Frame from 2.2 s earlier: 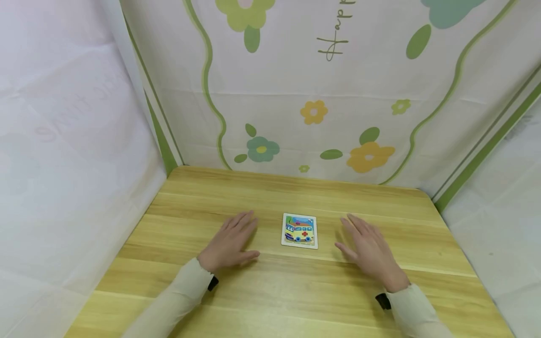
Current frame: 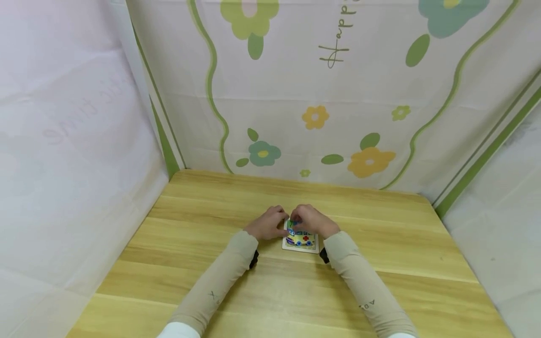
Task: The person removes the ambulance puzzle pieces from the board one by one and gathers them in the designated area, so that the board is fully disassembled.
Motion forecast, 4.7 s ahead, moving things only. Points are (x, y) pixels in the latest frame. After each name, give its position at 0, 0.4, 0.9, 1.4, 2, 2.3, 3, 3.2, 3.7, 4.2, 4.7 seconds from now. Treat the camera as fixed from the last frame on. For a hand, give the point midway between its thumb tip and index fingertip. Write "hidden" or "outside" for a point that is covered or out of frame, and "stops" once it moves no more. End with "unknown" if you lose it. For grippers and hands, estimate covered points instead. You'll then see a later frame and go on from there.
puzzle piece with green tree: (292, 223) (293, 224) (293, 223) (293, 224) (292, 223) (292, 224) (291, 224) (291, 224) (304, 222) (330, 225) (332, 226)
right hand: (292, 228) (292, 230) (292, 230) (294, 226) (295, 226) (295, 226) (292, 222) (292, 221) (306, 218) (334, 221) (335, 222)

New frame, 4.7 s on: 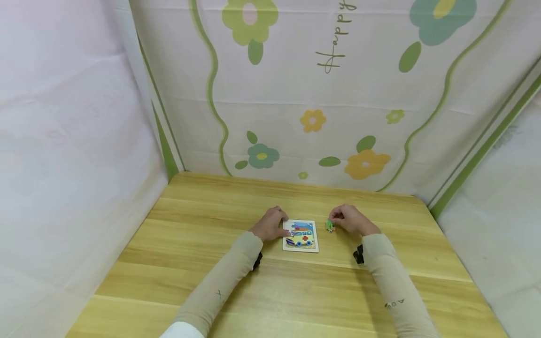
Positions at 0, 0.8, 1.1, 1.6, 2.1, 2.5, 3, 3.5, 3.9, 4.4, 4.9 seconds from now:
right hand: (333, 223) (329, 221) (319, 221) (304, 228) stops

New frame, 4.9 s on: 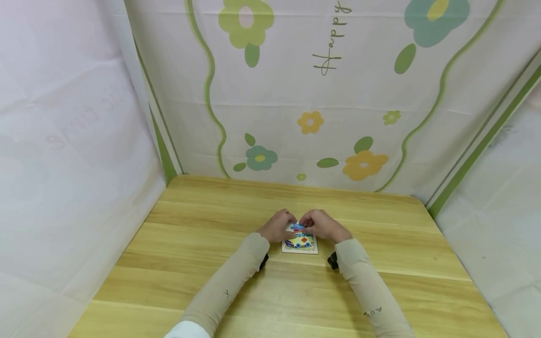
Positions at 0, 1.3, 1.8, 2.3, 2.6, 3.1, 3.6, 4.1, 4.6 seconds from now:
blue puzzle piece with red siren: (298, 227) (299, 225) (312, 226) (342, 229) (345, 229) (344, 230) (343, 229) (343, 229) hidden
right hand: (301, 231) (301, 223) (318, 224) (346, 228) (349, 229) (347, 228) (346, 228) (344, 227) (324, 228)

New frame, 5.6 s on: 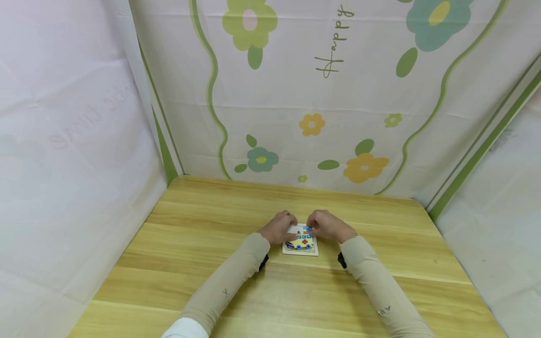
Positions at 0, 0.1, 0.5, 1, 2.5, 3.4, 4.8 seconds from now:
blue sky corner puzzle piece: (308, 230) (308, 230) (308, 230) (307, 229) (308, 230) (309, 229) (360, 232)
right hand: (309, 233) (309, 233) (309, 234) (309, 235) (309, 232) (310, 226) (362, 230)

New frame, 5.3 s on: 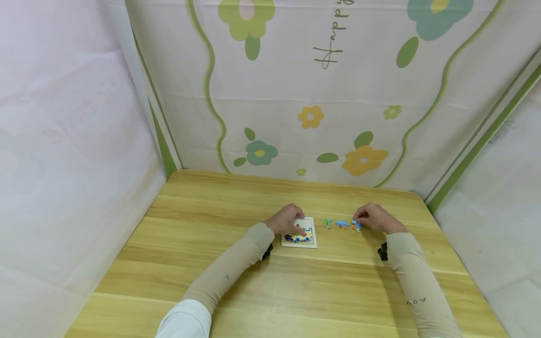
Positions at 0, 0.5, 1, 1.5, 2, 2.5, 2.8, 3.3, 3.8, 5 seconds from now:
puzzle piece with ambulance windshield: hidden hidden hidden (290, 229) (289, 230) (288, 229) (288, 229) (292, 227) (317, 224) (330, 234)
left hand: (305, 228) (305, 228) (300, 224) (288, 230) stops
right hand: (358, 223) (358, 224) (335, 226) (301, 228) (292, 231) (292, 233) (292, 231) (295, 227) (320, 224) (334, 233)

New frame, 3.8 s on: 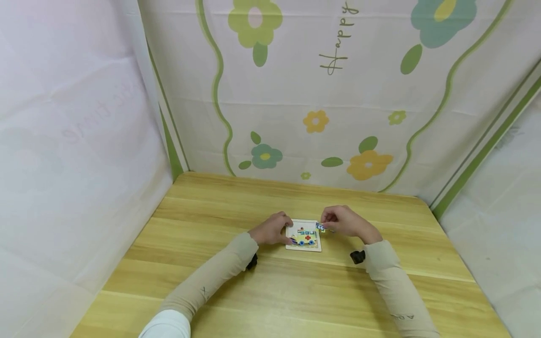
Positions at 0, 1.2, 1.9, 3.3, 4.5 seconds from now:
puzzle piece with ambulance windshield: (321, 227) (334, 237) hidden hidden hidden
yellow puzzle piece with blue window: (303, 235) (303, 235) (303, 235) (303, 234) (333, 233)
right hand: (324, 227) (338, 236) (326, 235) (307, 231) (336, 227)

